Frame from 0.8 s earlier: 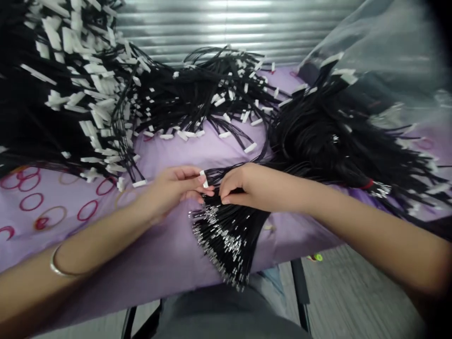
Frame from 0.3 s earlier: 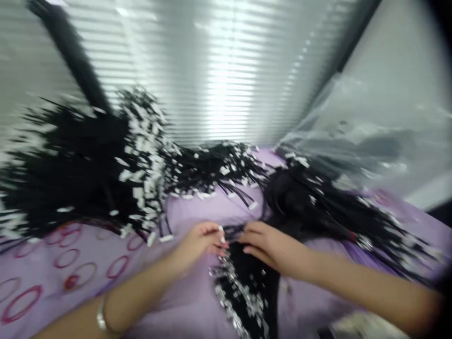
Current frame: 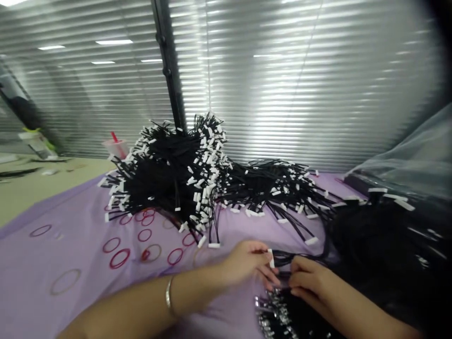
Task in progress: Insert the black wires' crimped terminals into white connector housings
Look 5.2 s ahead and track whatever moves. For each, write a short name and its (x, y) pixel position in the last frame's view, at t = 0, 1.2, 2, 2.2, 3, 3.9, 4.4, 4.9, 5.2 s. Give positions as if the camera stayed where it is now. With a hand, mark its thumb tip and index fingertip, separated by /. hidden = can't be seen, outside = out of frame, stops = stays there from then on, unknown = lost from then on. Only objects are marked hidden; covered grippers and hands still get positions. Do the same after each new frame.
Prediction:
white connector housing with attached wires: (271, 258) (277, 260) (278, 261) (277, 261) (277, 260) (275, 262) (276, 263) (278, 265) (278, 266)
left hand: (283, 260)/(276, 265) (287, 260)/(280, 266) (286, 264)/(284, 267) (284, 264)/(284, 267) (283, 262)/(284, 265) (282, 265)/(283, 262) (281, 268)/(283, 267) (283, 270)/(288, 270) (284, 270)/(288, 268)
right hand: (295, 293)/(296, 308) (305, 267)/(301, 274) (297, 268)/(296, 273) (298, 267)/(300, 273) (296, 265)/(301, 273) (299, 269)/(301, 276) (299, 272)/(300, 279) (299, 275)/(302, 282) (300, 277)/(303, 284)

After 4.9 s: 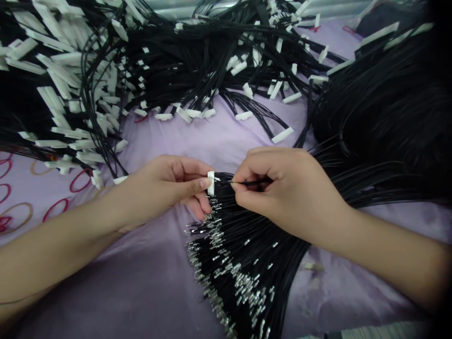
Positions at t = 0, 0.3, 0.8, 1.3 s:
right hand: (241, 187)/(243, 195) (242, 189)/(245, 198) (240, 183)/(238, 192) (233, 182)/(231, 189)

